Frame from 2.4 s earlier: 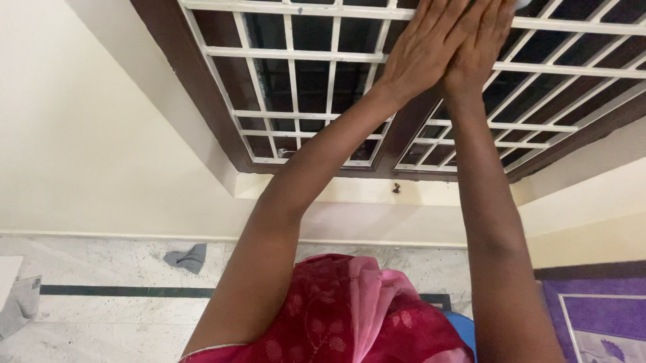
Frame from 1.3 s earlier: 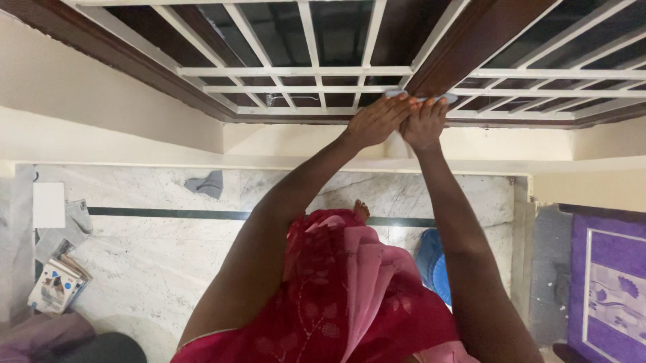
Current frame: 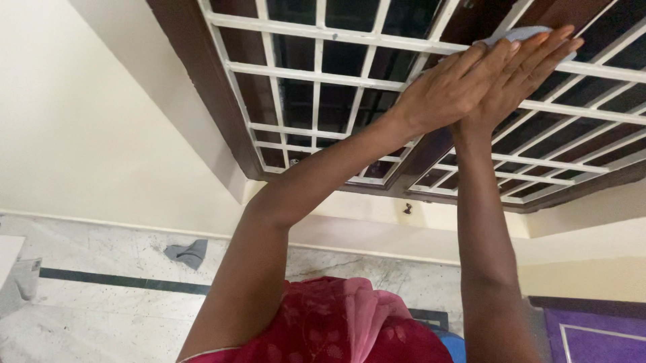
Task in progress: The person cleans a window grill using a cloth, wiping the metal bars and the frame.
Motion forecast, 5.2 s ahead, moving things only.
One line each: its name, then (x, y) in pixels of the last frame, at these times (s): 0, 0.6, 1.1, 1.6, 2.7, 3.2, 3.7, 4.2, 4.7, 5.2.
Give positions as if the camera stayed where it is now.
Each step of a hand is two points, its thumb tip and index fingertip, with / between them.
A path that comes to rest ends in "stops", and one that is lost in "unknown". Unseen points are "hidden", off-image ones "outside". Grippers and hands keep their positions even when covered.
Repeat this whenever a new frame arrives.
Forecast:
light blue-grey cleaning cloth: (522, 37) (356, 20) (250, 22) (262, 55) (373, 35) (432, 55) (410, 34) (356, 38) (333, 54) (293, 51)
left hand: (478, 71)/(506, 49) (328, 55)/(339, 25) (229, 66)/(224, 31) (256, 90)/(252, 67) (374, 66)/(376, 44) (424, 81)/(427, 76) (400, 67)/(406, 49) (345, 70)/(341, 47) (329, 78)/(331, 68) (294, 77)/(292, 68)
right hand: (469, 71)/(534, 51) (330, 46)/(356, 22) (249, 48)/(229, 17) (269, 79)/(257, 64) (380, 55)/(394, 49) (440, 72)/(443, 73) (410, 55)/(416, 40) (362, 61)/(378, 49) (335, 72)/(343, 60) (306, 67)/(306, 56)

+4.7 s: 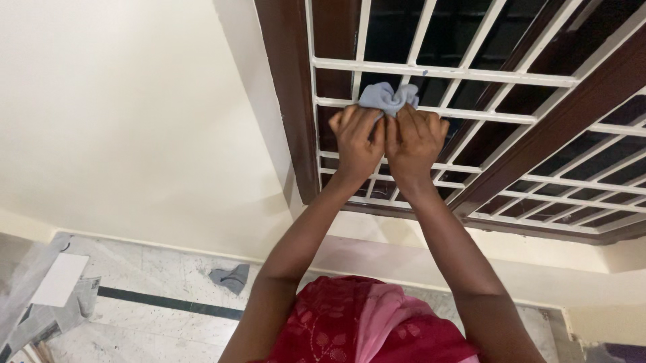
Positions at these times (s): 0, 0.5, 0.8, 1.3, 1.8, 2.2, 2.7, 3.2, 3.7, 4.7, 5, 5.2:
light blue-grey cleaning cloth: (389, 98) (349, 95) (312, 74) (346, 91) (484, 113) (466, 127) (442, 157) (427, 125) (400, 154) (357, 117) (357, 134) (358, 148)
left hand: (383, 119)/(384, 110) (349, 117)/(347, 110) (318, 110)/(312, 85) (334, 118)/(330, 89) (459, 130)/(474, 109) (453, 150)/(458, 123) (431, 176)/(434, 168) (417, 141)/(423, 126) (396, 166)/(394, 159) (348, 129)/(341, 120) (345, 148)/(348, 135) (346, 161)/(342, 157)
right hand: (390, 114)/(399, 104) (361, 109)/(361, 100) (326, 99)/(326, 84) (352, 112)/(350, 86) (485, 125)/(490, 119) (469, 139)/(484, 123) (447, 175)/(452, 167) (430, 130)/(440, 123) (403, 162)/(413, 156) (360, 125)/(372, 111) (355, 138)/(360, 127) (352, 158)/(361, 148)

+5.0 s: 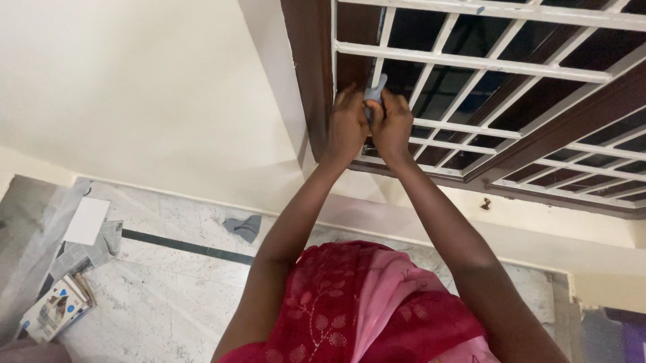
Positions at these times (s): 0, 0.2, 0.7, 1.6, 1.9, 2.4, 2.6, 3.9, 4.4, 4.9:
light blue-grey cleaning cloth: (374, 94) (375, 110) (339, 93) (373, 122) (384, 121) (442, 128) (429, 131) (604, 91) (580, 135) outside
left hand: (361, 110)/(364, 94) (362, 125)/(356, 121) (327, 117)/(326, 103) (364, 147)/(364, 138) (362, 139)/(363, 130) (415, 149)/(414, 141) (403, 145)/(403, 139) (530, 139)/(546, 110) (546, 162)/(564, 120) (614, 95)/(628, 57)
right hand: (372, 98)/(379, 85) (368, 121)/(379, 110) (342, 105)/(347, 75) (376, 140)/(361, 120) (381, 132)/(379, 107) (433, 138)/(434, 112) (429, 138)/(429, 109) (557, 111)/(571, 92) (574, 146)/(571, 142) (606, 84)/(632, 60)

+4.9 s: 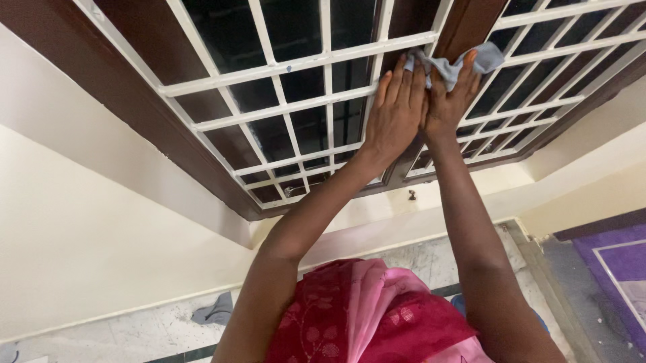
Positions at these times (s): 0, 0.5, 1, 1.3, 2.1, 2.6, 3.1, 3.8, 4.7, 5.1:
light blue-grey cleaning cloth: (452, 67) (447, 45) (423, 129) (406, 164) (359, 160) (318, 169) (274, 173) (246, 186) (273, 187) (298, 174)
left hand: (425, 96)/(417, 66) (419, 79)/(432, 45) (393, 162)/(404, 138) (385, 192)/(388, 175) (344, 179)/(347, 161) (306, 186)/(307, 172) (268, 195)/(266, 181) (249, 212)/(241, 193) (272, 202)/(270, 187) (309, 191)/(297, 173)
right hand: (427, 84)/(433, 62) (444, 62)/(465, 27) (409, 142)/(427, 126) (388, 173)/(410, 157) (366, 171)/(362, 160) (325, 180)/(323, 165) (290, 183)/(284, 172) (264, 198)/(263, 196) (289, 199)/(286, 188) (310, 179)/(306, 167)

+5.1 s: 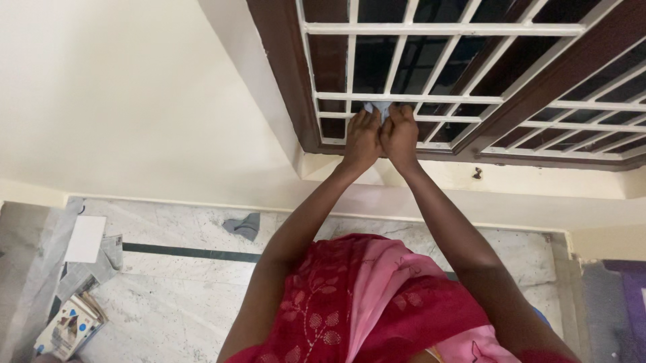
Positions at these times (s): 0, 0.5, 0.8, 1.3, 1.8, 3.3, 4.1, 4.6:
light blue-grey cleaning cloth: (378, 109) (409, 108) (436, 131) (454, 129) (409, 127) (372, 143) (400, 130) (428, 139)
left hand: (384, 129)/(378, 107) (400, 129)/(405, 106) (410, 151)/(420, 129) (442, 154)/(448, 137) (381, 139)/(386, 126) (358, 154)/(357, 136) (396, 156)/(398, 129) (413, 163)/(407, 131)
right hand: (391, 117)/(390, 102) (416, 115)/(415, 105) (447, 141)/(452, 129) (463, 141)/(469, 125) (407, 140)/(414, 120) (376, 150)/(380, 146) (412, 137)/(418, 130) (437, 148)/(439, 145)

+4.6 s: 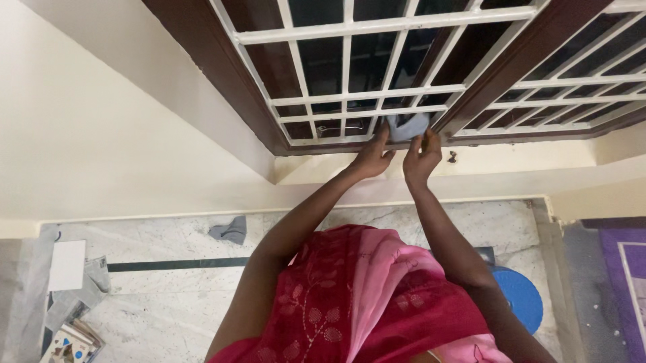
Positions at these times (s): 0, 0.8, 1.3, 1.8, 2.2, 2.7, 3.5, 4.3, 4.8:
light blue-grey cleaning cloth: (408, 126) (425, 130) (379, 143) (351, 152) (333, 154) (309, 155) (315, 147) (345, 152) (351, 143)
left hand: (395, 151)/(386, 119) (417, 154)/(413, 143) (361, 164)/(355, 151) (327, 168)/(309, 149) (315, 176)/(294, 157) (312, 171)/(289, 150) (322, 161)/(302, 139) (294, 150)/(298, 141) (289, 151)/(288, 143)
right hand: (417, 134)/(419, 131) (432, 143)/(434, 121) (372, 160)/(394, 125) (351, 172)/(369, 135) (335, 171)/(348, 135) (318, 167)/(314, 146) (324, 168)/(320, 153) (382, 145)/(372, 139) (402, 131)/(396, 127)

